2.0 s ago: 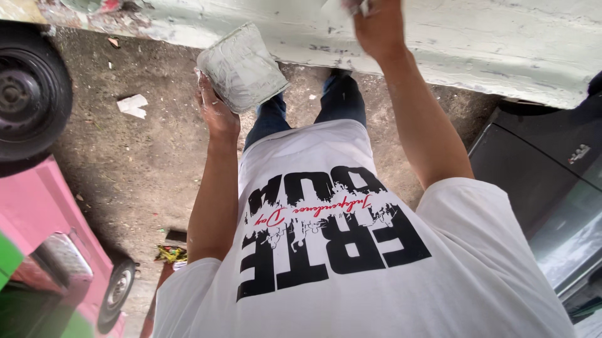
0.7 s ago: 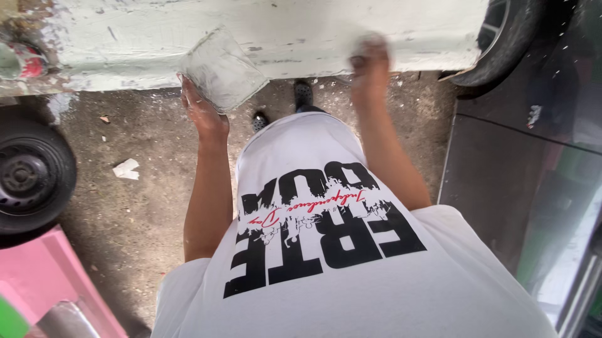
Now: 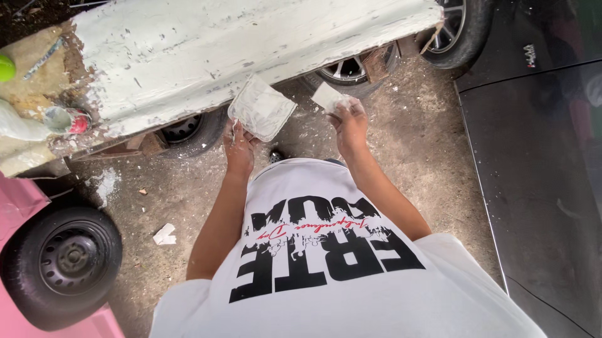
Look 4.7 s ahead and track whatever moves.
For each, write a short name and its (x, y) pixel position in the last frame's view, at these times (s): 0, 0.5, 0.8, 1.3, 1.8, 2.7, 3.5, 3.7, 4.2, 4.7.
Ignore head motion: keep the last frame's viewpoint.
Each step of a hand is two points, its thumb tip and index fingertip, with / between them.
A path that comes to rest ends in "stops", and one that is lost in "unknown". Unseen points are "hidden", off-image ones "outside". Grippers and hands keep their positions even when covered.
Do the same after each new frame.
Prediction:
square putty-covered mixing board: (262, 109) (273, 140) (267, 164) (204, 181) (147, 198) (132, 166) (162, 135) (168, 130) stops
small flat putty spreader: (329, 98) (316, 131) (321, 139) (238, 145) (178, 162) (164, 119) (180, 98) (173, 100) (180, 104) (185, 103)
left hand: (238, 124)/(236, 114) (247, 152)/(249, 143) (243, 179)/(243, 171) (174, 205)/(174, 193) (119, 225)/(121, 212) (103, 190)/(107, 185) (141, 140)/(136, 136) (149, 137)/(143, 130) (146, 135)/(143, 128) (151, 137)/(140, 126)
right hand: (339, 106)/(343, 98) (327, 133)/(324, 126) (336, 142)/(331, 133) (247, 138)/(242, 134) (189, 156)/(184, 149) (174, 115)/(176, 103) (189, 99)/(186, 90) (180, 104)/(177, 98) (185, 108)/(190, 105) (191, 107)/(193, 105)

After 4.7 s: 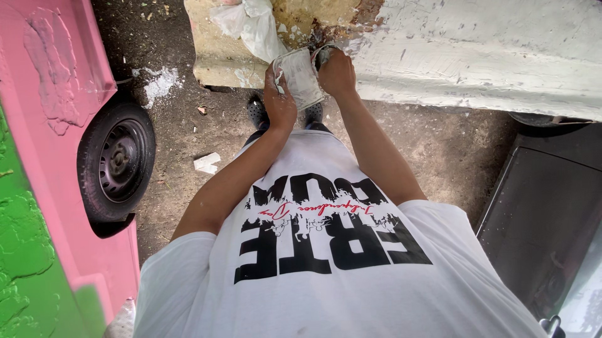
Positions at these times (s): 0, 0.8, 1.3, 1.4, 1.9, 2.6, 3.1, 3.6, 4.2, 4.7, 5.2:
square putty-covered mixing board: (298, 78) (302, 80) (299, 81) (298, 80) (295, 73) (291, 69) (281, 64) (285, 64) (278, 66) (279, 66) (265, 74)
small flat putty spreader: (325, 56) (315, 64) (313, 64) (313, 65) (324, 56) (328, 52) (320, 63) (326, 57) (322, 63) (314, 63) (314, 56)
left hand: (283, 79)/(278, 62) (288, 76)/(284, 56) (286, 73)/(282, 57) (283, 73)/(281, 56) (266, 69)/(269, 57) (277, 73)/(268, 55) (266, 72)/(256, 53) (266, 76)/(258, 50) (261, 83)/(248, 58) (263, 73)/(251, 53) (246, 84)/(232, 68)
right hand: (329, 64)/(330, 62) (319, 65)/(325, 64) (323, 69)/(323, 66) (324, 70)/(322, 68) (329, 55)/(335, 64) (332, 56)/(335, 60) (322, 69)/(320, 58) (333, 63)/(329, 53) (326, 66)/(323, 58) (321, 64)/(317, 51) (324, 55)/(321, 42)

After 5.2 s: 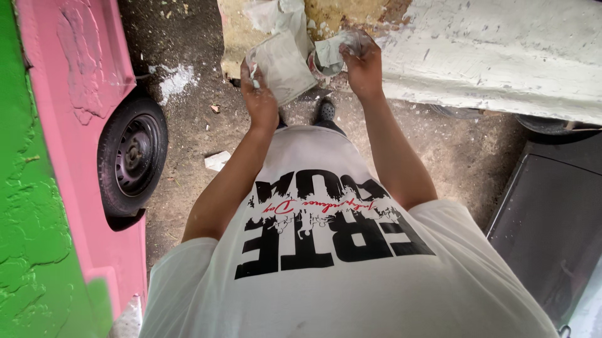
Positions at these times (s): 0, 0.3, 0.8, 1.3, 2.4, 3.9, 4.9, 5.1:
square putty-covered mixing board: (281, 68) (272, 68) (262, 58) (296, 53) (293, 59) (324, 68) (335, 74) (337, 73)
small flat putty spreader: (330, 51) (295, 67) (304, 70) (336, 72) (321, 89) (343, 84) (340, 118) (360, 95)
left hand: (262, 77)/(249, 60) (238, 69)/(235, 54) (221, 52)/(218, 32) (273, 56)/(271, 30) (266, 62)/(260, 44) (306, 69)/(308, 46) (319, 56)/(326, 36) (323, 60)/(335, 40)
right hand: (340, 50)/(338, 36) (321, 77)/(299, 76) (321, 83)/(303, 72) (340, 84)/(337, 95) (325, 98)/(315, 92) (337, 100)/(334, 92) (338, 125)/(344, 107) (348, 115)/(359, 98)

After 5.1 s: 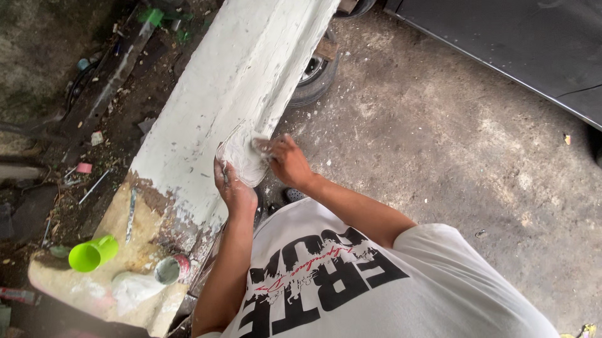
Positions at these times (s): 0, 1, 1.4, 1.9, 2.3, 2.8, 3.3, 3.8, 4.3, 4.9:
square putty-covered mixing board: (243, 155) (266, 162) (301, 155) (334, 130) (363, 119) (360, 116) (339, 132) (331, 139) (334, 137) (326, 135)
small flat putty spreader: (260, 146) (298, 151) (336, 163) (373, 126) (383, 106) (380, 112) (364, 120) (354, 126) (358, 120) (356, 117)
left hand: (228, 162)/(221, 148) (245, 169)/(240, 157) (280, 164)/(274, 149) (316, 145)/(304, 136) (358, 134)/(352, 125) (352, 128)/(342, 120) (331, 143)/(323, 136) (319, 157)/(308, 152) (313, 152)/(304, 147) (308, 152)/(295, 148)
right hand: (272, 160)/(261, 149) (306, 155)/(303, 155) (344, 164)/(342, 161) (382, 128)/(382, 121) (392, 106)/(390, 109) (381, 116)/(375, 111) (372, 115)/(373, 116) (368, 126)/(360, 130) (372, 120)/(367, 123) (360, 122)/(355, 122)

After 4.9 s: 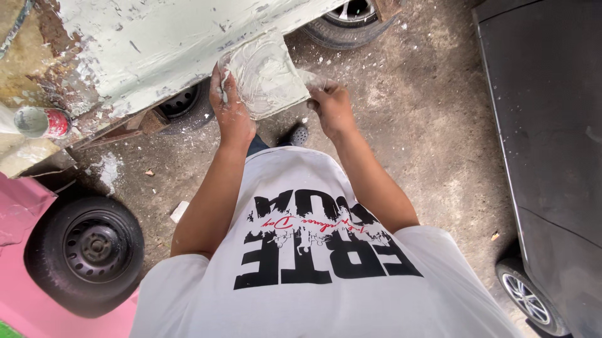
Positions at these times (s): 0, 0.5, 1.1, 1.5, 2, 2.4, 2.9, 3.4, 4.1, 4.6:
square putty-covered mixing board: (264, 75) (268, 75) (273, 78) (283, 65) (283, 74) (256, 75) (277, 67) (321, 81) (346, 64) (347, 63)
small flat putty spreader: (309, 80) (328, 53) (343, 82) (331, 77) (315, 46) (347, 68) (407, 71) (406, 39) (413, 63) (421, 37)
left hand: (228, 79)/(221, 65) (233, 72)/(228, 60) (238, 74)/(236, 59) (257, 80)/(250, 54) (261, 99)/(256, 73) (222, 67)/(218, 54) (239, 53)/(261, 40) (287, 78)/(298, 61) (311, 61)/(322, 45) (311, 58)/(320, 44)
right hand: (309, 88)/(304, 84) (334, 64)/(328, 63) (344, 88)/(338, 81) (340, 84)/(338, 84) (322, 58)/(321, 48) (353, 82)/(354, 70) (409, 86)/(409, 78) (413, 57)/(405, 48) (416, 77)/(405, 66) (434, 56)/(414, 41)

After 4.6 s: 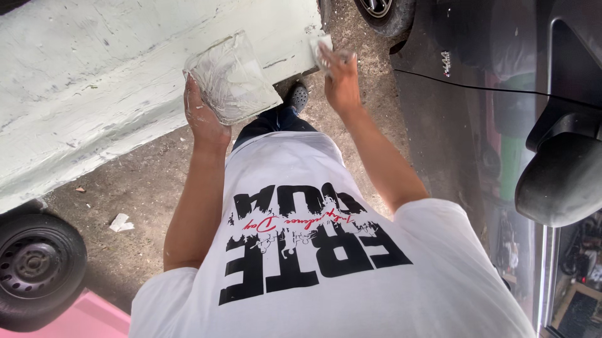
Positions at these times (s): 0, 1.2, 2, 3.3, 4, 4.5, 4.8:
small flat putty spreader: (321, 50) (331, 46) (321, 62) (358, 32) (333, 46) (306, 69) (331, 53)
left hand: (188, 75)/(203, 59) (190, 83)/(201, 65) (187, 82)/(200, 63) (208, 88)/(211, 72) (201, 86)/(210, 70) (191, 80)/(201, 62) (190, 81)/(199, 65)
right hand: (336, 68)/(314, 54) (342, 59)/(326, 47) (335, 79)/(312, 72) (371, 36)/(347, 32) (347, 59)/(328, 62) (318, 84)/(300, 81) (337, 75)/(319, 70)

